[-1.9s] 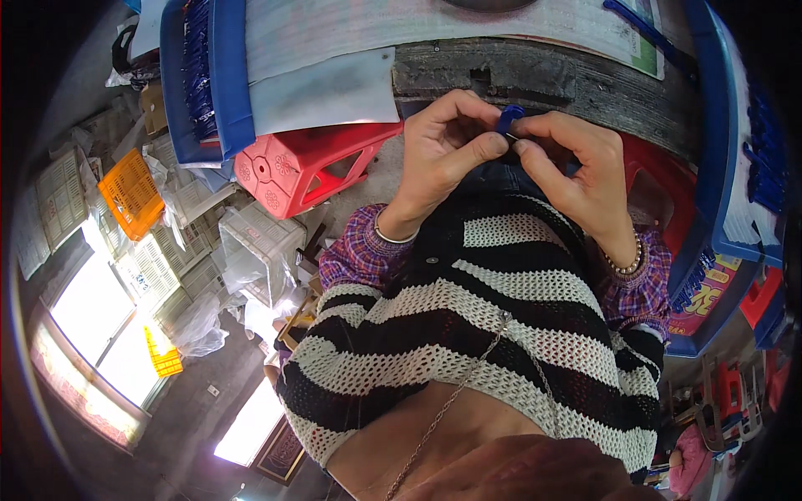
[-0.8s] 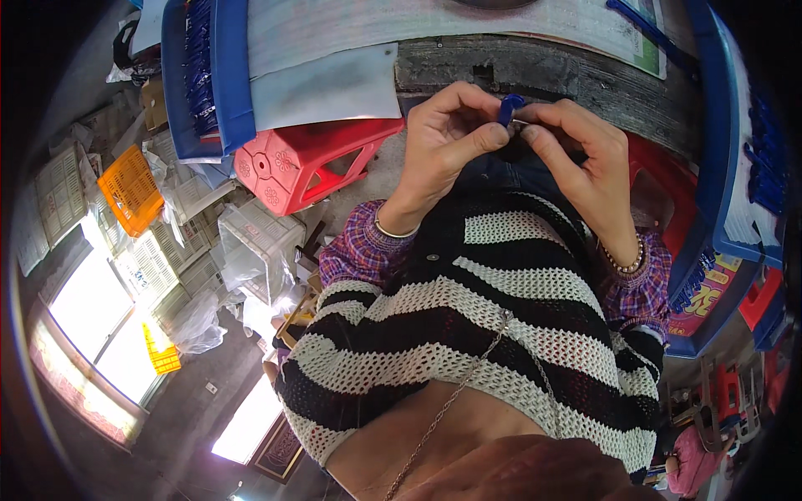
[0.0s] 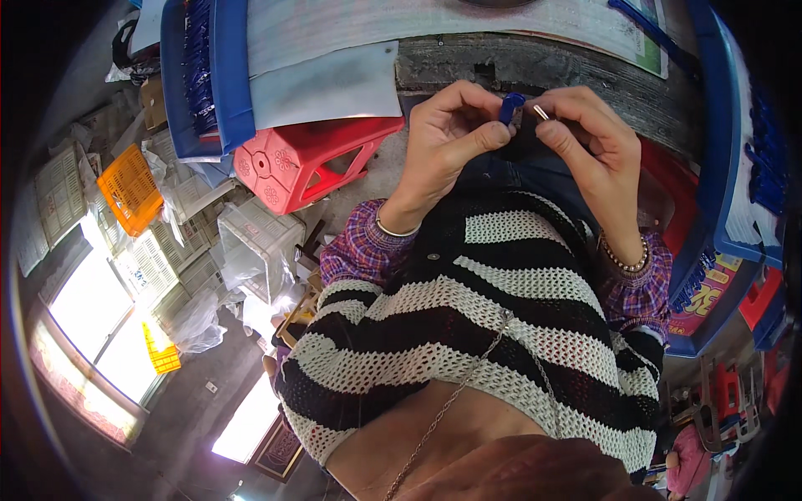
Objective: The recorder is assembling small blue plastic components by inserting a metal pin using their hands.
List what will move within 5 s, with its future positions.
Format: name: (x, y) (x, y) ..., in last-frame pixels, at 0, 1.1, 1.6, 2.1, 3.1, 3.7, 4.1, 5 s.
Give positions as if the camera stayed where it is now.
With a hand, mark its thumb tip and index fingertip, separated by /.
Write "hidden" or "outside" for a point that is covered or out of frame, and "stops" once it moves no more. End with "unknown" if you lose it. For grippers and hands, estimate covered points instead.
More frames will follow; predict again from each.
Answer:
blue plastic clip piece: hidden (515, 110) (514, 108) (512, 109) (497, 111) (497, 113) (483, 110) (497, 119)
small metal spring pin: (541, 113) hidden (549, 128) (552, 128) (520, 130) (516, 135) (512, 139) (516, 144)

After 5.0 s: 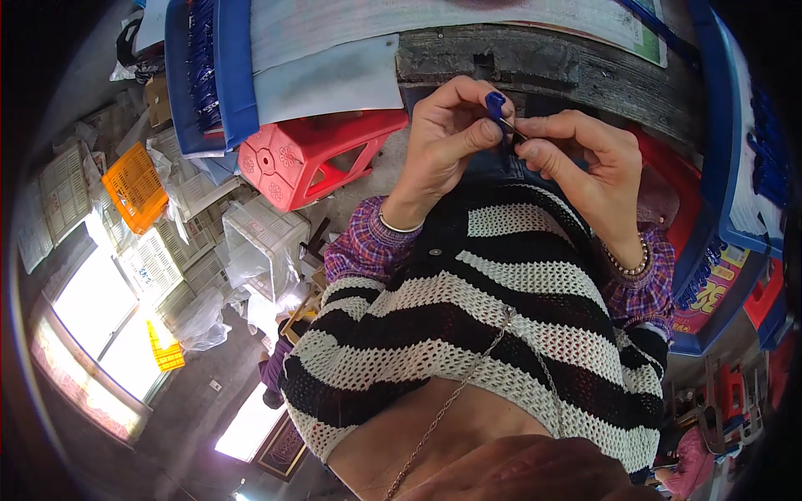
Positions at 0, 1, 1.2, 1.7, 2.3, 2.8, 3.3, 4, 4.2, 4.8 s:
blue plastic clip piece: (496, 106) (481, 100) (493, 109) (496, 117) (473, 92) (475, 94) (482, 104) (489, 115) (492, 117) (458, 85)
small metal spring pin: (515, 130) (497, 123) (500, 122) (501, 126) (508, 124) (523, 117) (521, 121) (503, 130) (499, 126) (505, 122)
left hand: (495, 130)/(495, 109) (484, 124)/(478, 103) (490, 131)/(483, 108) (498, 138)/(487, 118) (476, 111)/(476, 91) (474, 111)/(478, 89) (486, 122)/(485, 100) (489, 135)/(486, 110) (500, 135)/(489, 114) (466, 100)/(460, 82)
right hand: (528, 148)/(523, 122) (515, 149)/(509, 129) (517, 150)/(509, 128) (515, 152)/(513, 143) (518, 145)/(514, 128) (524, 134)/(516, 114) (528, 137)/(524, 108) (513, 149)/(510, 128) (511, 146)/(511, 129) (514, 140)/(509, 126)

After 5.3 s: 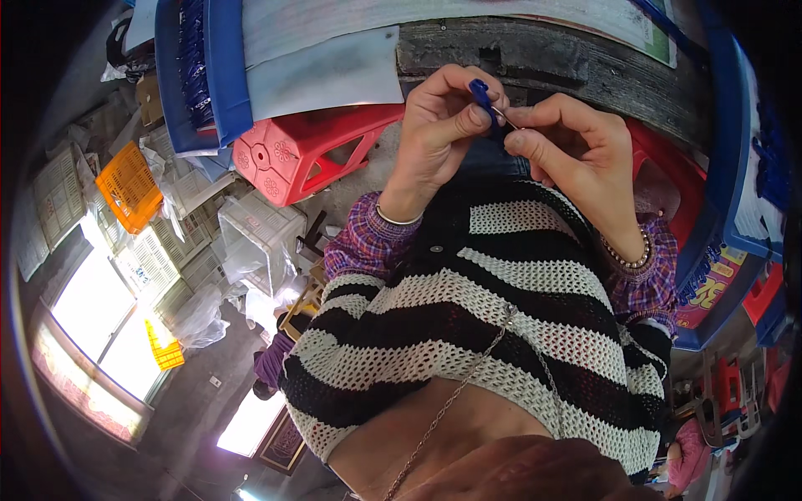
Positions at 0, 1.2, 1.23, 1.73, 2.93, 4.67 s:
right hand: (514, 141)/(511, 123) (510, 128)/(508, 113) (509, 128)/(508, 113) (508, 137)/(510, 121) (530, 126)/(524, 96) (511, 140)/(508, 122)

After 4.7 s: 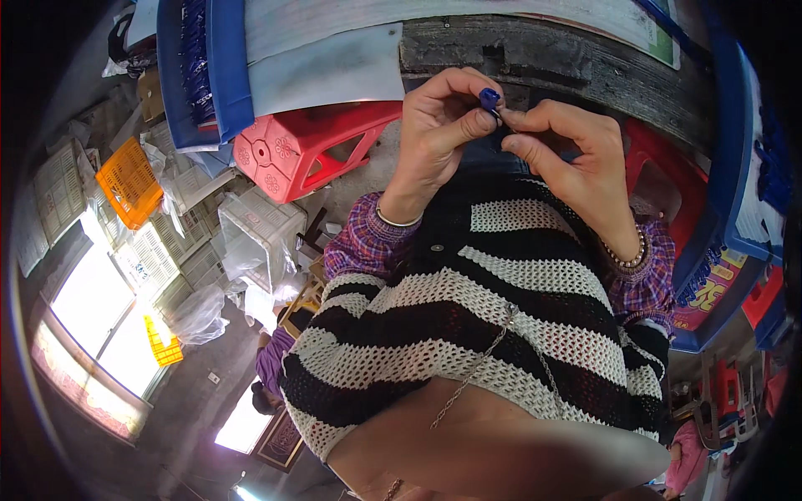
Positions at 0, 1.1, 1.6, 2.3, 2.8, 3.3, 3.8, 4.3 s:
blue plastic clip piece: (489, 100) (488, 100) (490, 99) (492, 99) (498, 101) (501, 103) stops
small metal spring pin: (497, 115) (497, 115) (510, 124) (524, 114) (527, 113) stops
right hand: (514, 138)/(511, 120) (510, 144)/(509, 126) (522, 134)/(515, 117) (529, 127)/(517, 104) (524, 131)/(522, 105) stops

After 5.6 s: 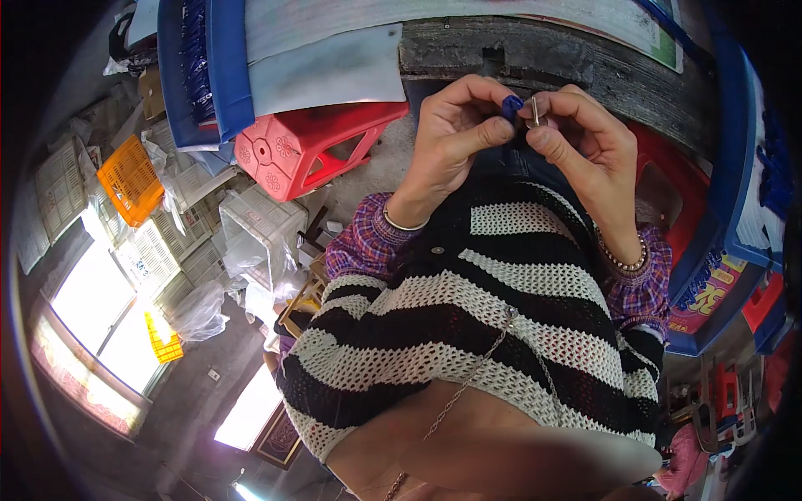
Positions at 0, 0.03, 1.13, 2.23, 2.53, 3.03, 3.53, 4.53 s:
small metal spring pin: (535, 111) (535, 111) (566, 99) (536, 116) (521, 125) stops
left hand: (510, 131)/(507, 104) (510, 131)/(507, 104) (508, 126)/(504, 101) (510, 127)/(505, 98) (502, 121)/(498, 97) (497, 121)/(495, 99) (507, 131)/(500, 103) (505, 130)/(498, 102)
right hand: (533, 134)/(528, 108) (533, 134)/(528, 108) (560, 118)/(549, 91) (541, 133)/(541, 102) (531, 145)/(530, 122) (524, 150)/(527, 129) unknown

